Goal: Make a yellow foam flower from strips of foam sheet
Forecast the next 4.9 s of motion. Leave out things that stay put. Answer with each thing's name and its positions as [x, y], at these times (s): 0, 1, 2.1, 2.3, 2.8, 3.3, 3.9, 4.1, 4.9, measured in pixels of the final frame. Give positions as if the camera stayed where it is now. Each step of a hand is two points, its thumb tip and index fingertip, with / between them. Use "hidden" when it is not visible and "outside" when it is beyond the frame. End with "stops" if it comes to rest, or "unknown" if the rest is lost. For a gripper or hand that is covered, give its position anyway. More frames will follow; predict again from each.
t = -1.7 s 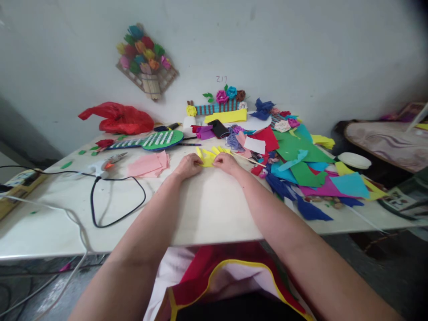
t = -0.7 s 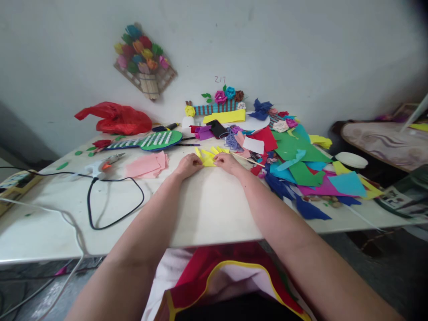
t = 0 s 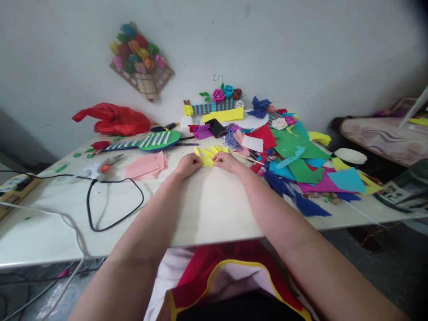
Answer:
yellow foam square, folded into a petal: [207, 161] [208, 160] [208, 165] [208, 165] [209, 169] [209, 170] [208, 164] [210, 168] [209, 164]
left hand: [202, 164]/[200, 165] [201, 164]/[200, 164] [203, 164]/[199, 160] [203, 164]/[199, 159] [205, 165]/[200, 157] [206, 165]/[200, 156] [210, 161]/[201, 165] [211, 164]/[202, 168] [212, 163]/[204, 165]
right hand: [216, 164]/[217, 167] [215, 163]/[215, 161] [211, 161]/[213, 167] [212, 161]/[212, 160] [209, 166]/[211, 162] [210, 164]/[212, 163] [208, 156]/[211, 156] [207, 158]/[217, 160] [209, 152]/[216, 158]

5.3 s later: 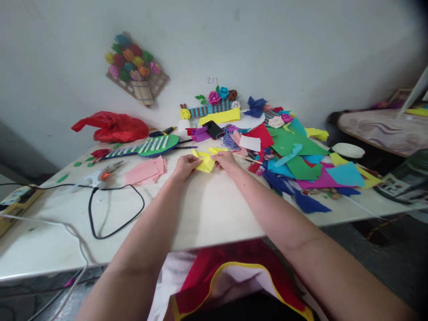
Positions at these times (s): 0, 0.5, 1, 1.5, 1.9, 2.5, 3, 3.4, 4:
left hand: [204, 162]/[199, 164] [202, 164]/[199, 164] [193, 158]/[194, 153] [194, 169]/[200, 167] [197, 171]/[201, 168] [201, 168]/[200, 169] [200, 166]/[200, 167] [200, 166]/[201, 167] [194, 158]/[194, 157]
right hand: [211, 157]/[214, 160] [214, 161]/[214, 161] [212, 166]/[204, 165] [214, 169]/[204, 166] [210, 168]/[205, 168] [216, 162]/[208, 161] [214, 164]/[207, 161] [211, 164]/[205, 164] [208, 168]/[206, 170]

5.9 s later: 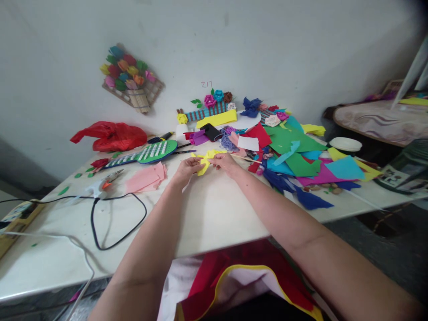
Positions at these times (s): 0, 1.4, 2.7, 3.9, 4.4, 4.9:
left hand: [206, 167]/[204, 161] [204, 161]/[201, 162] [205, 160]/[204, 162] [200, 154]/[204, 159] [201, 157]/[200, 159] [205, 166]/[204, 164]

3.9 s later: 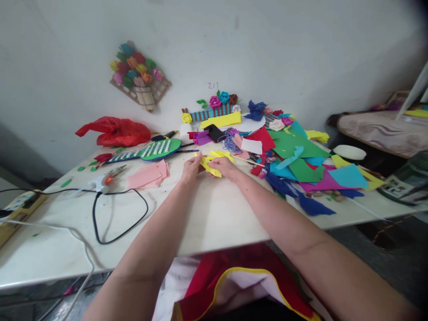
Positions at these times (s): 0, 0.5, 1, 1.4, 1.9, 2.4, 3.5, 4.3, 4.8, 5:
left hand: [204, 154]/[207, 159] [205, 157]/[203, 159] [208, 166]/[206, 165] [207, 167]/[206, 165] [204, 166]/[206, 161] [203, 165]/[204, 162] [206, 166]/[205, 161] [206, 165]/[205, 166] [207, 165]/[207, 168] [208, 165]/[207, 168]
right hand: [206, 164]/[208, 168] [209, 162]/[211, 164] [211, 163]/[214, 163] [212, 164]/[213, 163] [213, 164]/[210, 161] [214, 164]/[210, 161] [212, 160]/[211, 159] [213, 165]/[218, 168] [211, 164]/[214, 169] [210, 164]/[213, 169]

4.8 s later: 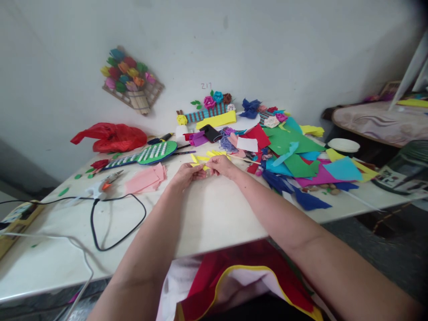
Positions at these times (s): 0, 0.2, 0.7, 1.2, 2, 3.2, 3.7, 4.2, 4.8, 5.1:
yellow foam square, folded into a petal: [204, 166] [204, 167] [203, 165] [202, 165] [198, 164] [202, 160] [203, 159] [206, 159] [208, 158] [210, 156]
narrow folded yellow petal: [194, 158] [194, 158] [194, 158] [194, 158] [194, 158] [194, 158] [194, 158] [194, 158] [195, 159] [203, 159]
left hand: [204, 166]/[204, 169] [204, 166]/[204, 169] [202, 164]/[201, 167] [201, 162]/[200, 169] [192, 158]/[193, 165] [192, 159]/[193, 163] [201, 163]/[198, 157] [199, 163]/[199, 164] [194, 165]/[195, 163] [199, 163]/[201, 160]
right hand: [207, 165]/[210, 170] [206, 165]/[210, 170] [207, 166]/[211, 170] [206, 165]/[209, 169] [204, 166]/[205, 162] [214, 159]/[213, 160] [211, 162]/[211, 164] [212, 161]/[211, 163] [210, 161]/[209, 164] [212, 157]/[211, 160]

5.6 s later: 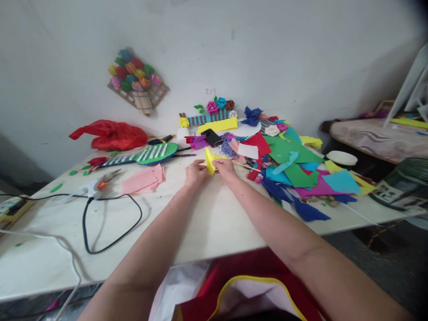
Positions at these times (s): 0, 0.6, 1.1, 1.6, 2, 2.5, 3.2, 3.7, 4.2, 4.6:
right hand: [212, 162]/[211, 163] [211, 165]/[209, 167] [210, 168]/[207, 169] [210, 169]/[209, 171] [210, 170]/[209, 171] [211, 168]/[210, 169] [210, 170]/[210, 170] [211, 167]/[210, 170] [211, 169]/[211, 172] [210, 171]/[210, 173]

